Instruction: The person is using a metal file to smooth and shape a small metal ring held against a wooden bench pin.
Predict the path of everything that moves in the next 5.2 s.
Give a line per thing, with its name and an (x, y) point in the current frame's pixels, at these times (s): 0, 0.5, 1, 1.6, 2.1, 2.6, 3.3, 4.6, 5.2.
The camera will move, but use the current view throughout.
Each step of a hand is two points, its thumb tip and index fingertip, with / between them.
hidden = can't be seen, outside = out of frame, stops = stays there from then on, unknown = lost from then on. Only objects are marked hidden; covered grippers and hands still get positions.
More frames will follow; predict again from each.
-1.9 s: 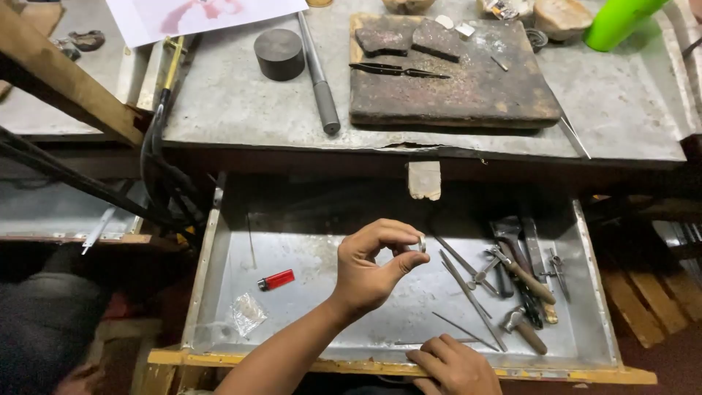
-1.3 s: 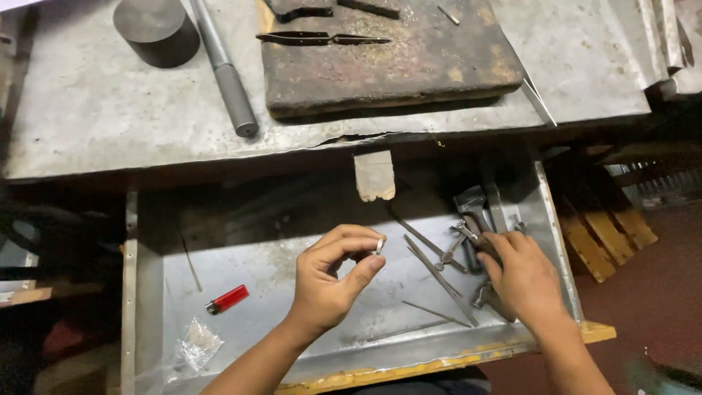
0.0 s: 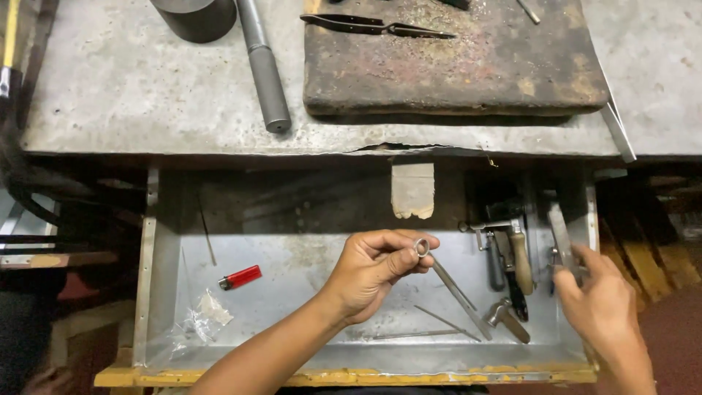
small silver ring: (422, 248) (431, 225) (427, 226) (425, 220) (430, 222) (428, 227) (416, 236) (452, 295) (460, 300)
large flat file: (563, 241) (516, 256) (484, 259) (457, 256) (457, 258) (469, 267) (455, 275) (550, 271) (545, 262)
left hand: (416, 257)/(421, 251) (420, 240)/(431, 224) (419, 235)/(419, 227) (422, 223)/(421, 220) (425, 228)/(416, 228) (430, 243)/(425, 235) (414, 243)/(410, 230) (450, 302)/(432, 260) (449, 300)/(448, 294)
right hand: (559, 272)/(572, 246) (518, 324)/(521, 286) (484, 320)/(493, 289) (465, 314)/(470, 287) (468, 317)/(474, 289) (487, 335)/(480, 299) (481, 332)/(464, 299) (467, 300)/(491, 285) (466, 299)/(485, 284)

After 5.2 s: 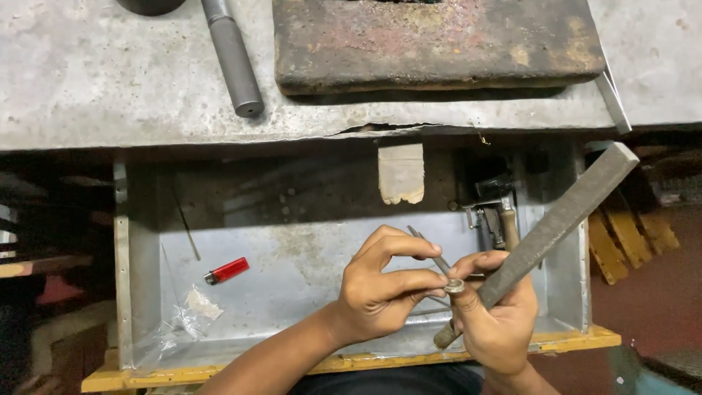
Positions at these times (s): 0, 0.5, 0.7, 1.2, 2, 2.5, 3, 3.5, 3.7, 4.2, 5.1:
small silver ring: (454, 286) (451, 283) (449, 283) (446, 281) (413, 233) (425, 231) (427, 208) (420, 208) stops
large flat file: (541, 241) (554, 243) (552, 243) (542, 242) (511, 234) (517, 237) (524, 240) stops
thin needle file: (436, 299) (436, 299) (436, 299) (436, 299) (436, 299) (436, 299) (437, 269) (438, 235) (432, 234) (427, 215) (428, 225)
left hand: (444, 287)/(443, 281) (440, 280)/(440, 279) (439, 281)/(439, 278) (436, 279)/(438, 276) (405, 241)/(404, 239) (417, 239)/(417, 235) (417, 214)/(425, 202) (409, 211)/(422, 194) stops
right hand: (460, 283)/(479, 267) (461, 283)/(485, 265) (459, 285)/(483, 265) (454, 288)/(480, 268) (516, 283)/(515, 253) (530, 230)/(546, 209) (444, 306)/(433, 293) (450, 262)/(455, 250) (444, 254)/(446, 243) (443, 246)/(440, 237) (444, 253)/(443, 243)

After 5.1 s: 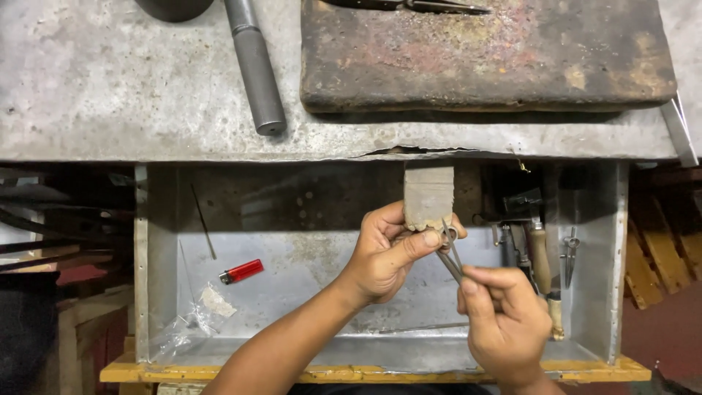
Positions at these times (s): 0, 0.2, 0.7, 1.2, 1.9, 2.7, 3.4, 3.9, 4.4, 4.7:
small silver ring: (449, 235) (450, 234) (451, 235) (453, 233) (451, 233) (450, 230) (444, 230) (418, 237) stops
thin needle file: (453, 248) (448, 235) (466, 252) (447, 233) (456, 248) (451, 232) (465, 254) (438, 265) (441, 264) (435, 270)
left hand: (438, 237)/(451, 222) (437, 236)/(451, 222) (439, 237)/(455, 222) (442, 237)/(454, 223) (439, 237)/(451, 219) (439, 234)/(448, 216) (440, 243)/(444, 223) (413, 246)/(408, 238) (416, 246)/(411, 237) (420, 247)/(409, 244)
right hand: (469, 281)/(468, 271) (466, 274)/(463, 261) (483, 281)/(481, 269) (468, 272)/(465, 259) (469, 276)/(474, 273) (463, 268)/(466, 264) (475, 283)/(483, 276) (453, 295)/(459, 288) (453, 298)/(460, 286) (446, 300)/(455, 292)

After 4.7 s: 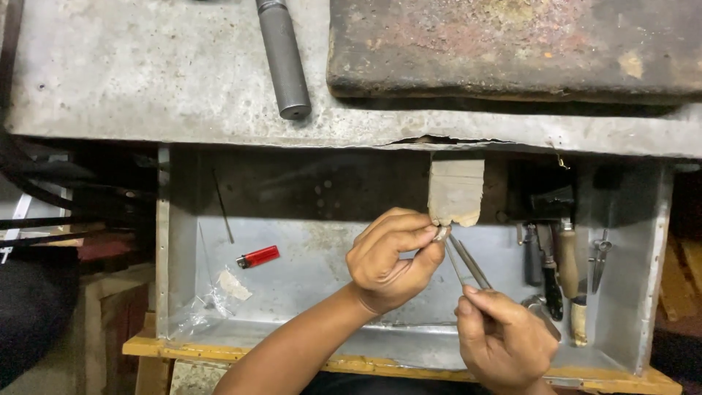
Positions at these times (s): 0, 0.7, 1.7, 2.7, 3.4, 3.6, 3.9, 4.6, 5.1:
right hand: (466, 298)/(476, 290) (466, 276)/(467, 282) (470, 289)/(473, 291) (469, 297)/(468, 286) (465, 291)/(465, 277) (463, 288)/(464, 275) (469, 298)/(470, 287) (468, 302)/(468, 289) (473, 298)/(471, 286)

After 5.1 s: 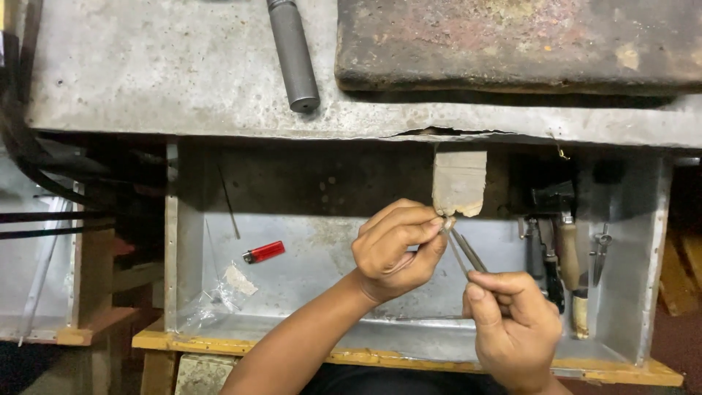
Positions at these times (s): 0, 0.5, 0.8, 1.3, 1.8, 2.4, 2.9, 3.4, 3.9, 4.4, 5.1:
small silver ring: (449, 223) (441, 223) (452, 228) (458, 222) (457, 221) (459, 220) (475, 251) (482, 258) (476, 242) (474, 238) (476, 219)
thin needle file: (457, 258) (465, 253) (468, 250) (477, 248) (467, 245) (463, 235) (534, 240) (522, 237) (454, 315) stops
medium tapered metal file: (475, 260) (475, 260) (475, 260) (475, 260) (475, 260) (475, 260) (475, 260) (475, 260) (475, 260) (504, 269) (523, 259)
left hand: (449, 229)/(437, 233) (443, 227)/(428, 225) (451, 234)/(447, 224) (459, 240)/(450, 227) (457, 229)/(445, 230) (457, 226)/(448, 230) (469, 267)/(471, 251) (476, 267)/(476, 258) (472, 258)/(472, 244) (476, 252)/(474, 244) (467, 227)/(468, 226)
right hand: (476, 287)/(475, 276) (486, 287)/(486, 278) (482, 281)/(482, 273) (488, 282)/(497, 273) (474, 276)/(484, 271) (470, 265)/(476, 266) (488, 265)/(492, 247) (506, 264)/(505, 242) (609, 260)/(606, 254) (502, 302)/(504, 290) (515, 300)/(530, 273)

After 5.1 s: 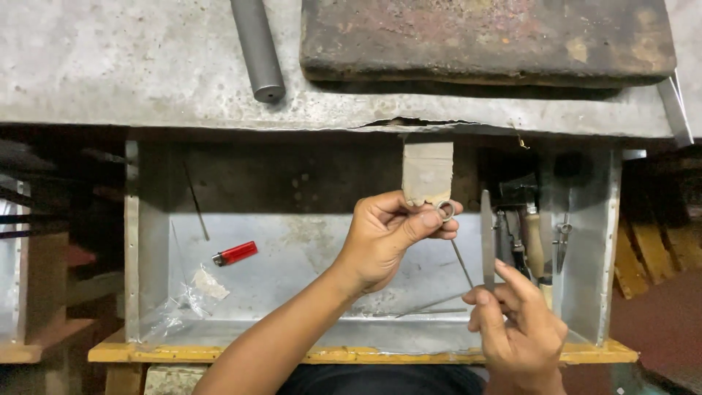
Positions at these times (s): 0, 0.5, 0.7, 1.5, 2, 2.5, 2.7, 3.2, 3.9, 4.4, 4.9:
small silver ring: (445, 211) (434, 214) (429, 211) (415, 216) (368, 176) (393, 176) (389, 179) (388, 180) (393, 197) (388, 194) (392, 191)
medium tapered metal file: (487, 244) (443, 217) (445, 228) (461, 238) (446, 271) stops
left hand: (437, 219)/(438, 218) (429, 218)/(424, 224) (421, 220)/(421, 221) (412, 218)/(411, 223) (364, 181)/(370, 188) (431, 169)/(396, 180) (428, 170)/(389, 186) (433, 170)/(392, 188) (431, 173)/(397, 207) (430, 172)/(395, 206) (431, 171)/(397, 201)
right hand: (484, 290)/(498, 262) (462, 271)/(469, 254) (457, 282)/(469, 262) (467, 269)/(470, 273) (477, 176)/(439, 164) (443, 139)/(430, 149) (441, 137)/(435, 158) (444, 140)/(445, 154) stops

